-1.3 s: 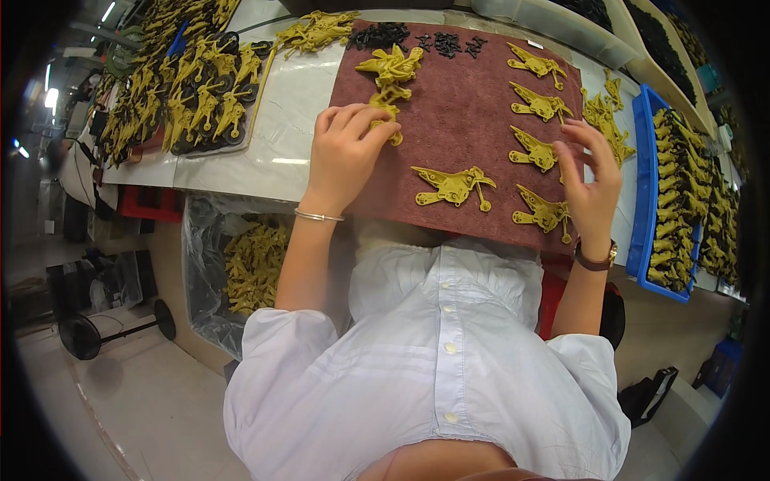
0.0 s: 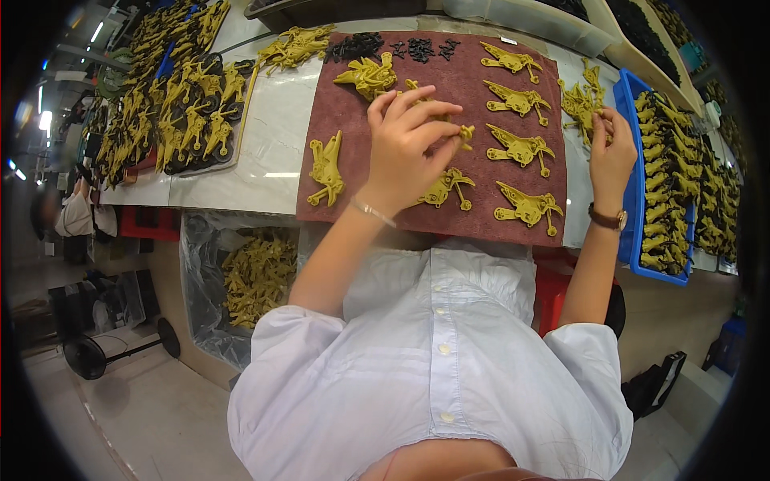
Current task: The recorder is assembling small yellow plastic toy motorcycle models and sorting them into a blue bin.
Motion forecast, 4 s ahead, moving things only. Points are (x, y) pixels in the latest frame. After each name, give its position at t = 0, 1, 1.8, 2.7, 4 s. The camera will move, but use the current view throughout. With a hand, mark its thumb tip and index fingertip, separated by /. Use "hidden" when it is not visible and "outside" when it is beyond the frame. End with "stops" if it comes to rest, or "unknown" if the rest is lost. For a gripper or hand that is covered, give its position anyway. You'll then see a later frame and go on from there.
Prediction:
yellow plastic motorcycle frame: (440, 127) (420, 136) (428, 135) stops
yellow plastic motorcycle frame: (373, 76) (376, 74) (424, 105) (431, 72) (426, 74)
yellow plastic motorcycle frame: (357, 77) (357, 77) (357, 77) (357, 77) (454, 125)
left hand: (452, 139)/(453, 138) (377, 80)/(369, 70) (436, 119)/(438, 111) (438, 96)/(451, 87) (460, 159)/(454, 146)
right hand: (601, 118)/(601, 112) (454, 145)/(444, 126) (449, 114)/(436, 105) (598, 119)/(602, 118) (473, 154)/(470, 143)

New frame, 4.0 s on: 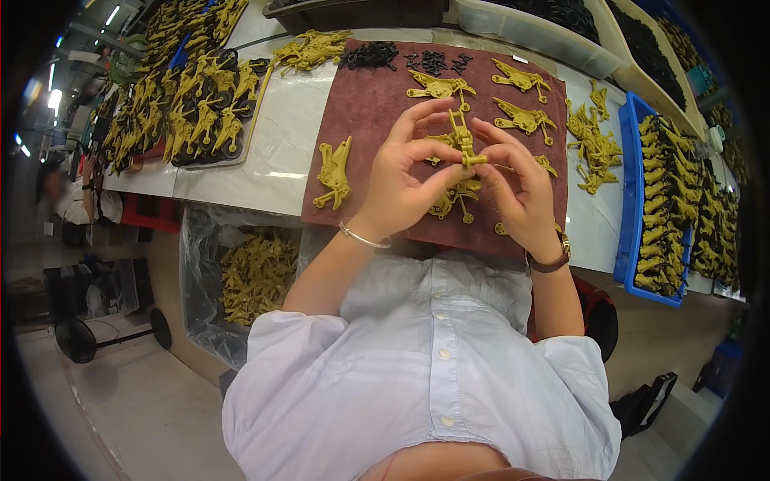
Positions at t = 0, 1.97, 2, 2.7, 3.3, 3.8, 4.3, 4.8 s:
yellow plastic motorcycle frame: (463, 139) (361, 93) stops
yellow plastic motorcycle frame: (333, 172) (422, 178) (424, 176) (344, 151) (350, 149) stops
left hand: (467, 173)/(463, 160) (436, 217)/(439, 200) (436, 219)/(440, 204) (341, 166)/(352, 153) (331, 159)/(351, 139) (315, 163)/(339, 118) (301, 253)/(294, 245) (297, 247)/(288, 247)
right hand: (480, 169)/(478, 158) (458, 206)/(453, 194) (456, 208)/(451, 197) (600, 136)/(598, 126) (586, 150)/(589, 130) (453, 171)/(441, 142) (461, 151)/(446, 135) (476, 169)/(469, 144)

